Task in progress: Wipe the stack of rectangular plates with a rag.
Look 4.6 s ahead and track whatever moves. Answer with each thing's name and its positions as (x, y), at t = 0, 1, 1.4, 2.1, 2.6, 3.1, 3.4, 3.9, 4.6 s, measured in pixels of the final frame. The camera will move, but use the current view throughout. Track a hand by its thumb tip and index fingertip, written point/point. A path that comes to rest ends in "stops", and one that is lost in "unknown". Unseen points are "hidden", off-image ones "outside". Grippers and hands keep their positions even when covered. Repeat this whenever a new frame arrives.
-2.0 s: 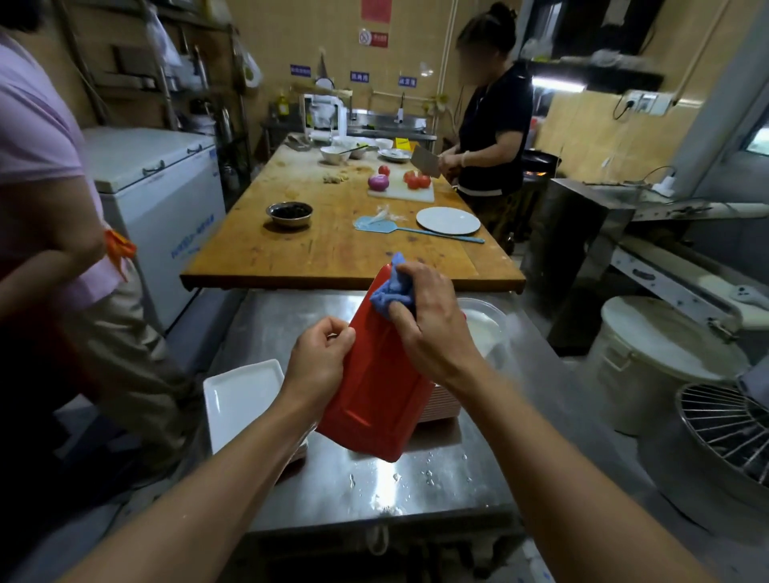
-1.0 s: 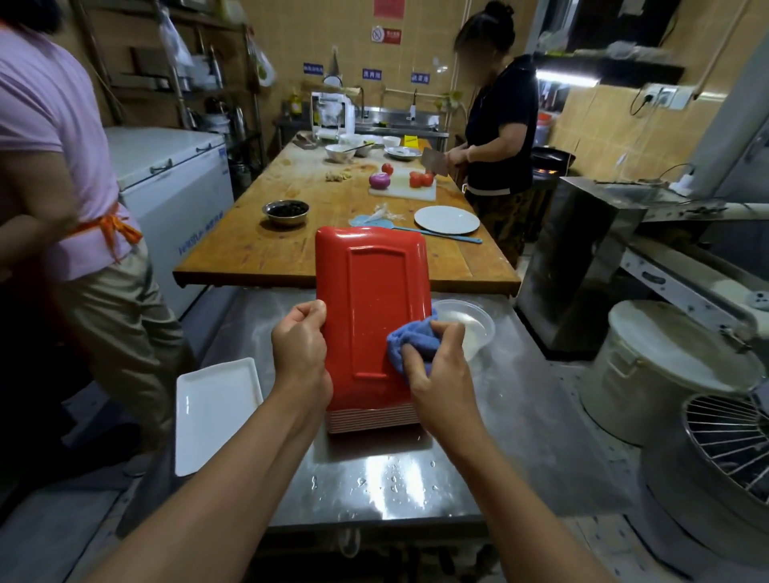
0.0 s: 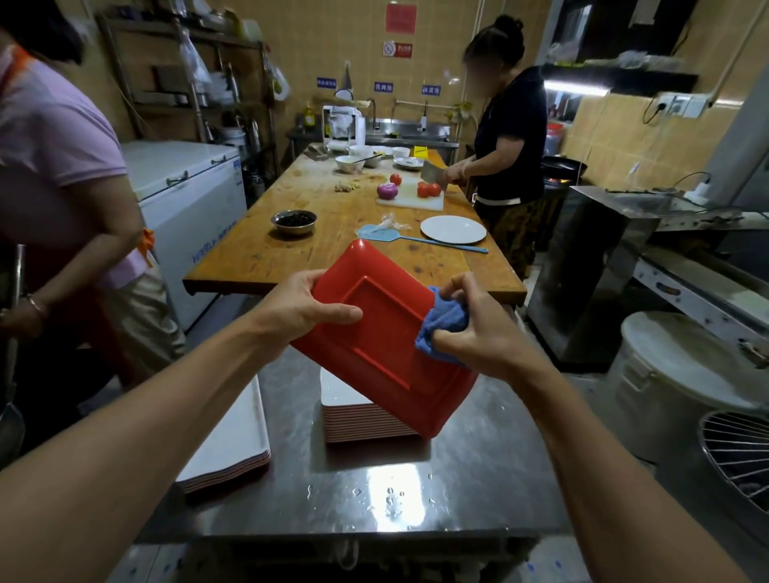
blue rag: (441, 325) (437, 344) (352, 338) (357, 361) (308, 395) (311, 414) (312, 409) (314, 410) (350, 366)
red and white rectangular plate: (384, 337) (375, 334) (361, 333) (276, 368) (208, 373) (221, 420) (218, 433) (221, 422) (218, 417)
left hand: (364, 316)/(365, 289) (355, 327)/(350, 331) (328, 320)/(340, 329) (229, 360)/(235, 366) (199, 384)/(191, 389) (196, 471)/(198, 464) (194, 506)/(204, 492) (240, 473)/(221, 448) (295, 387)/(288, 376)
right hand: (426, 332)/(435, 296) (424, 379)/(429, 334) (329, 385)/(325, 335) (361, 345)/(354, 334) (310, 359)/(310, 361) (314, 391)/(314, 387) (317, 388)/(318, 380) (318, 392)/(319, 384) (348, 378)/(348, 359)

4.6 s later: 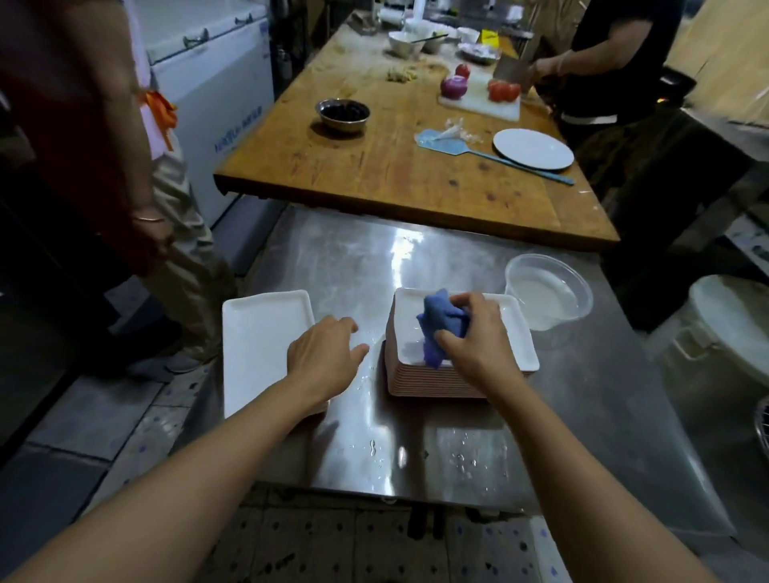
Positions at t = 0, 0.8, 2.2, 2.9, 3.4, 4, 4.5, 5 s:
blue rag: (441, 322) (410, 297) (431, 337) (496, 328) (510, 372) (555, 347) (579, 359) (584, 360)
left hand: (368, 335)/(356, 319) (390, 348)/(391, 318) (390, 345)/(392, 320) (385, 348)/(392, 322) (390, 344)/(396, 322) (474, 362)/(466, 358) (467, 363)/(466, 364) (493, 314)/(483, 312)
right hand: (438, 336)/(439, 313) (415, 306)/(410, 298) (438, 360)/(423, 334) (501, 343)/(493, 328) (538, 375)/(524, 364) (571, 357)/(564, 350) (593, 369)/(580, 356) (599, 367)/(586, 355)

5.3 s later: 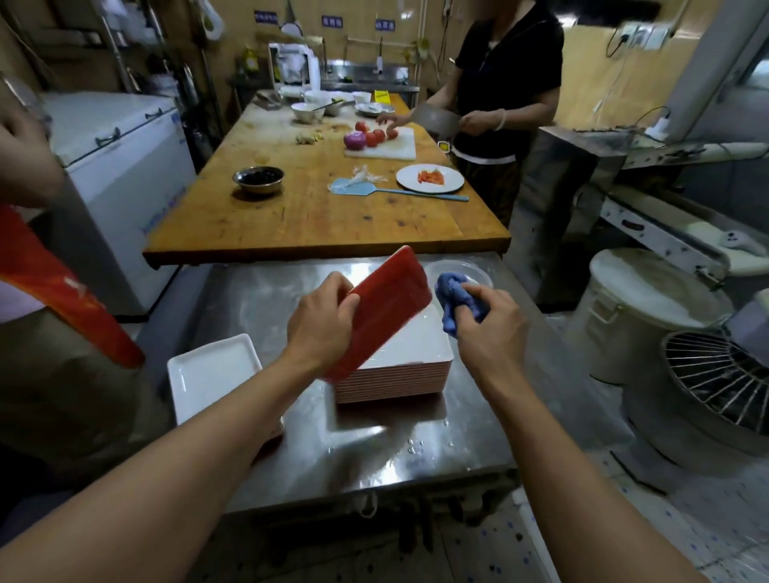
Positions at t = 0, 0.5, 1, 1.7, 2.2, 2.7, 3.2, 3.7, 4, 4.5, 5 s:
blue rag: (457, 298) (393, 265) (460, 270) (500, 330) (531, 314) (496, 276) (513, 278) (506, 307) (444, 319) (404, 287) (437, 308)
red and white rectangular plate: (377, 313) (371, 361) (409, 342) (440, 311) (462, 320) (455, 320) (433, 312) (424, 298) (431, 305) (393, 306) (348, 319)
left hand: (354, 291)/(351, 297) (340, 314)/(346, 321) (369, 310)/(378, 316) (393, 299)/(407, 302) (440, 262)/(396, 226) (445, 306)/(440, 284) (402, 302)/(398, 283) (407, 299)/(400, 295) (414, 292)/(417, 303) (348, 281)/(366, 297) (308, 298)/(323, 312)
right hand: (463, 302)/(459, 284) (406, 274)/(399, 244) (462, 288)/(466, 271) (479, 335)/(510, 325) (521, 339)/(539, 305) (481, 294)/(493, 268) (507, 291)/(510, 271) (505, 343)/(496, 303) (448, 362)/(441, 316) (418, 311)/(401, 279) (431, 333)/(433, 302)

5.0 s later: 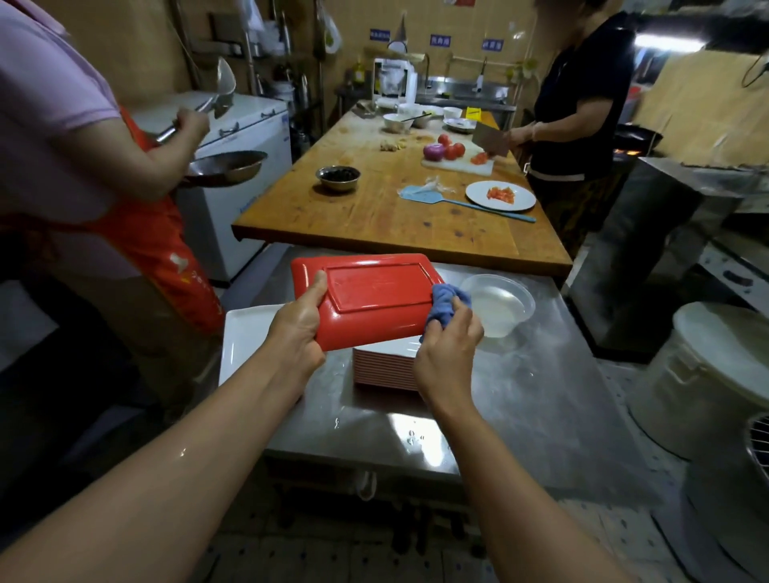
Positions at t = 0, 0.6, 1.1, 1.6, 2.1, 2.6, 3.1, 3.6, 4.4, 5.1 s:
blue rag: (446, 303) (321, 318) (296, 312) (321, 322) (331, 330) (338, 326) (386, 305) (378, 297) (442, 318) (418, 347)
red and white rectangular plate: (367, 298) (290, 305) (228, 312) (259, 349) (264, 362) (267, 348) (256, 352) stops
left hand: (331, 270)/(343, 284) (245, 299)/(247, 305) (192, 299)/(191, 305) (248, 385)/(247, 375) (254, 418)/(257, 391) (282, 387)/(273, 361) (333, 331)/(323, 311) (360, 321)/(349, 309) (353, 329)/(356, 318) (356, 328)/(358, 321)
right hand: (435, 323)/(445, 298) (316, 331)/(326, 323) (298, 312)/(298, 312) (322, 326)/(319, 322) (335, 332)/(330, 324) (342, 333)/(340, 327) (389, 314)/(388, 305) (385, 304)/(383, 298) (448, 316)/(445, 316) (415, 352)/(405, 349)

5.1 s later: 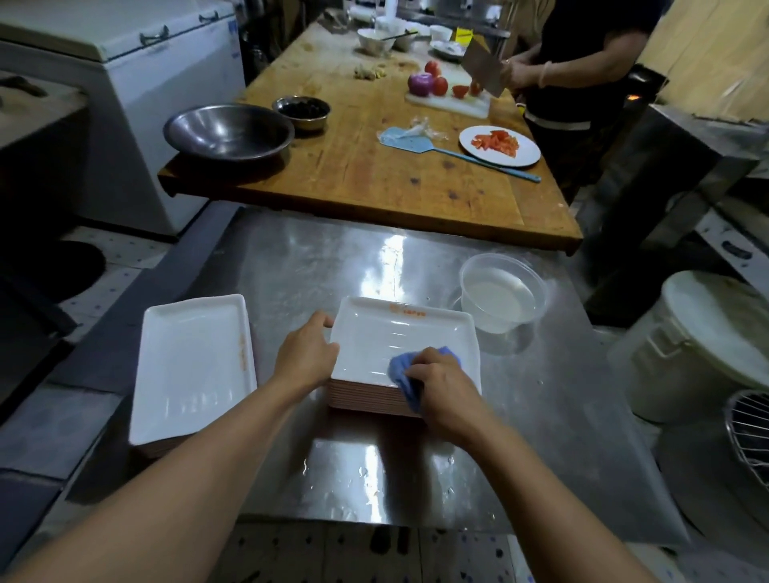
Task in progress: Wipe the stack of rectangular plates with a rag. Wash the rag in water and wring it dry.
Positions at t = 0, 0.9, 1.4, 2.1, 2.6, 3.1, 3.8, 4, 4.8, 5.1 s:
blue rag: (415, 370) (435, 334) (390, 360) (448, 354) (472, 313) (525, 304) (531, 277) (533, 270) (531, 261) (525, 269)
left hand: (330, 339)/(333, 328) (329, 343)/(332, 325) (327, 346)/(331, 326) (336, 342)/(319, 326) (433, 307)/(453, 339) (531, 286)/(533, 291) (523, 263)/(539, 276) (527, 247)/(535, 270) (544, 269)/(533, 266) (522, 272)/(523, 265)
right hand: (410, 379)/(397, 371) (434, 342)/(430, 334) (373, 381)/(370, 363) (450, 365)/(444, 350) (497, 302)/(488, 287) (526, 293)/(540, 275) (536, 252)/(536, 263) (543, 241)/(545, 257) (533, 240)/(539, 259) (527, 250)/(527, 263)

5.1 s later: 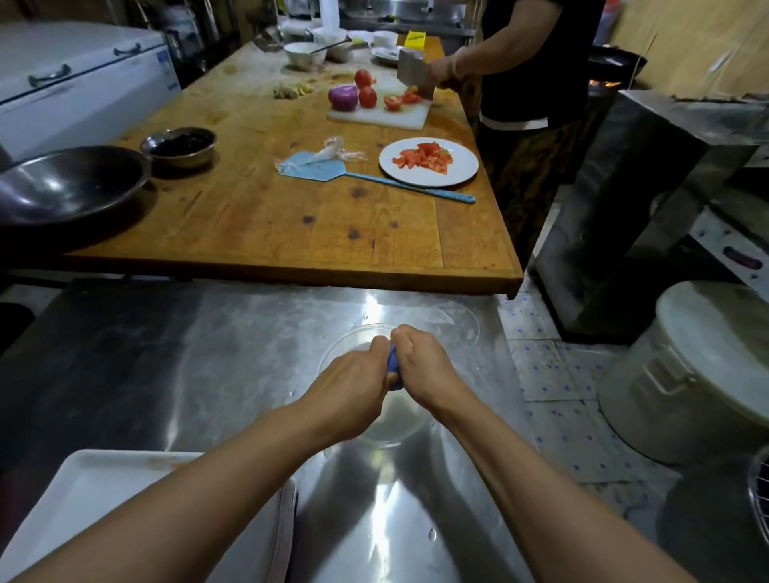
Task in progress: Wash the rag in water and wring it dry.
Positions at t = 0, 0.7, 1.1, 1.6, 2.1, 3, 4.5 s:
blue rag: (393, 363) (384, 361) (382, 348) (384, 341) (381, 358) (371, 348) (393, 370)
left hand: (388, 367)/(384, 361) (393, 380)/(383, 362) (386, 364)/(386, 371) (395, 354)/(387, 360) (387, 365)/(370, 361) (340, 351)/(347, 344) (374, 370)/(375, 362)
right hand: (401, 329)/(395, 354) (392, 329)/(386, 354) (385, 323)/(377, 338) (382, 324)/(382, 347) (379, 346)/(376, 369) (389, 339)/(380, 338) (392, 357)/(398, 366)

